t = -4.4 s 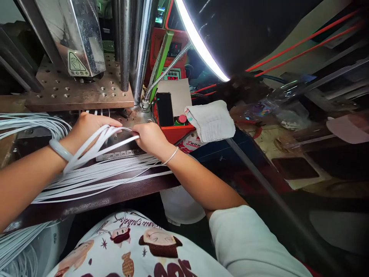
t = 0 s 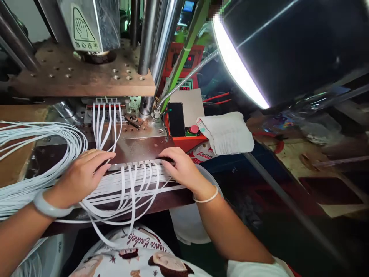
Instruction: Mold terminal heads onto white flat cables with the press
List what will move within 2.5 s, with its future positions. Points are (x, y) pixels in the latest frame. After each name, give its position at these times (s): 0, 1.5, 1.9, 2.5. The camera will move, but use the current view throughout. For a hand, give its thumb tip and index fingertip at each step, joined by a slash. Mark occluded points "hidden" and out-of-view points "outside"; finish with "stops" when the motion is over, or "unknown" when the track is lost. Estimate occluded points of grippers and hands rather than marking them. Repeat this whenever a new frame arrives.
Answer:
slotted metal jig bar: (106, 101) (106, 101) (134, 130) (131, 131)
bunch of white flat cables: (105, 129) (89, 149) (114, 139) (46, 133)
left hand: (107, 160)/(113, 154) (85, 127)/(93, 139) (129, 111)/(130, 123) (72, 136)/(75, 133)
right hand: (164, 158)/(159, 157) (189, 175)/(182, 172) (149, 134)/(149, 134) (154, 162)/(152, 160)

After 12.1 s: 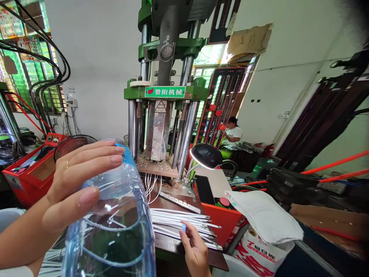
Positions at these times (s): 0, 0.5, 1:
clear plastic water bottle: hidden (108, 223) (122, 244)

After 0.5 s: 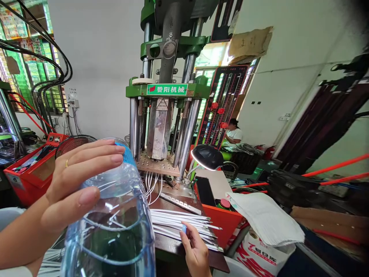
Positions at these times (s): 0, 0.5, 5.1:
bunch of white flat cables: (152, 189) (152, 189) (163, 184)
clear plastic water bottle: (111, 219) (117, 252) outside
left hand: (95, 191)/(113, 179) (131, 245)/(128, 196) (168, 174)/(170, 176)
right hand: (181, 231)/(180, 223) (186, 231)/(181, 217) (176, 195)/(178, 191)

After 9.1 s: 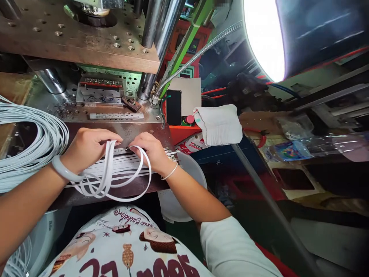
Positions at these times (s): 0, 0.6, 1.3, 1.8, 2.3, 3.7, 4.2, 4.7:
slotted metal jig bar: (122, 151) (125, 149) (124, 149) (132, 146) (132, 146) (122, 141) (109, 114) (95, 89)
bunch of white flat cables: (110, 171) (120, 175) (110, 177) (116, 178) (102, 173) (119, 173) (102, 126) (102, 126)
left hand: (116, 140)/(121, 143) (115, 143)/(124, 148) (112, 146)/(117, 149) (111, 153)/(118, 152) (103, 139)/(103, 139) (98, 149)/(97, 148) unknown
right hand: (130, 145)/(128, 149) (132, 147)/(129, 150) (134, 149)/(132, 154) (157, 142)/(150, 140) (180, 167)/(178, 171) (143, 143)/(143, 141) (119, 78)/(114, 77) (116, 100)/(108, 88)

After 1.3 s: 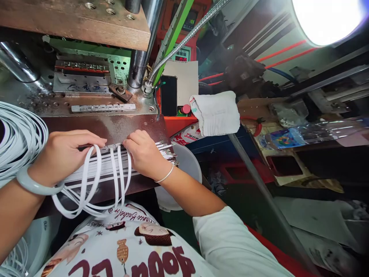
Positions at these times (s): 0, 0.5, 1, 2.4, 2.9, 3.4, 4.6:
slotted metal jig bar: (114, 147) (122, 144) (122, 144) (113, 137) (95, 108) (77, 78) (79, 72)
bunch of white flat cables: (101, 177) (108, 178) (92, 174) (112, 172) (89, 121) (90, 121) (89, 118)
left hand: (99, 145)/(105, 147) (99, 153)/(107, 151) (88, 137)/(89, 137) (85, 148)/(85, 146) unknown
right hand: (126, 146)/(124, 152) (150, 137)/(142, 135) (176, 163)/(174, 166) (136, 139)/(136, 136) (104, 64)/(98, 62) (103, 90)/(92, 77) (143, 187)/(142, 190)

